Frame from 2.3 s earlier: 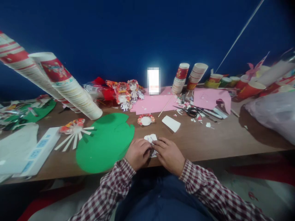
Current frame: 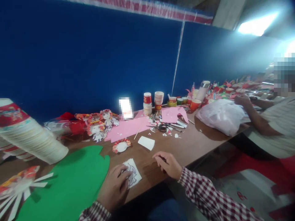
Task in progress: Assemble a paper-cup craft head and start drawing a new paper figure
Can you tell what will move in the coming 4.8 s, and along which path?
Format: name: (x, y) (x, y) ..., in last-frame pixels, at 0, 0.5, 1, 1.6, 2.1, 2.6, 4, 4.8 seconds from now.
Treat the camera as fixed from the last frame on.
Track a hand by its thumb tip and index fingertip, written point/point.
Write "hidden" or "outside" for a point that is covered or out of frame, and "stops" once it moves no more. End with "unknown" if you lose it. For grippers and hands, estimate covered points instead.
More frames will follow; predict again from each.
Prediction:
black and clear pen: (176, 128) (176, 128) (176, 128) (137, 144) (138, 147) (138, 149) stops
right hand: (157, 157)/(153, 158) (173, 131)/(171, 130) (173, 128)/(169, 125) (137, 140)/(136, 145) (133, 148)/(133, 150) (132, 155)/(132, 156) stops

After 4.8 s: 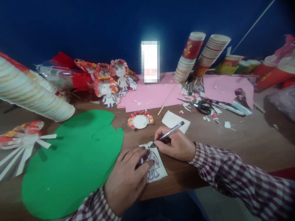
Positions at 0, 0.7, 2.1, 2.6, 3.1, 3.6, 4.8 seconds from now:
right hand: (157, 143)/(156, 142) (157, 143)/(156, 143) (160, 146)/(159, 145) (160, 146)/(160, 145) (161, 147)/(160, 146) stops

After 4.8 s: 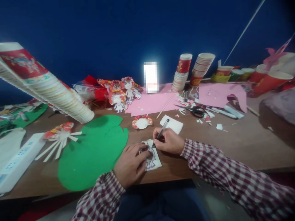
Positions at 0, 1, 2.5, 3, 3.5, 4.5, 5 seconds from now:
black and clear pen: (161, 132) (161, 132) (161, 132) (161, 131) (174, 128) (164, 136) (164, 137)
right hand: (156, 142)/(156, 142) (155, 140)/(156, 140) (156, 141)/(156, 141) (156, 141)/(157, 141) (163, 131)/(162, 131) (155, 145)/(155, 146) (155, 145)/(155, 146)

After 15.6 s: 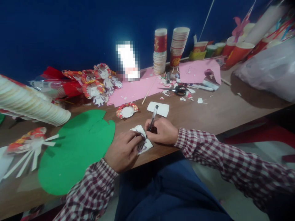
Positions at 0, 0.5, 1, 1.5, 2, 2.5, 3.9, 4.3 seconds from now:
black and clear pen: (153, 119) (152, 120) (153, 120) (155, 117) (155, 119) (159, 127) stops

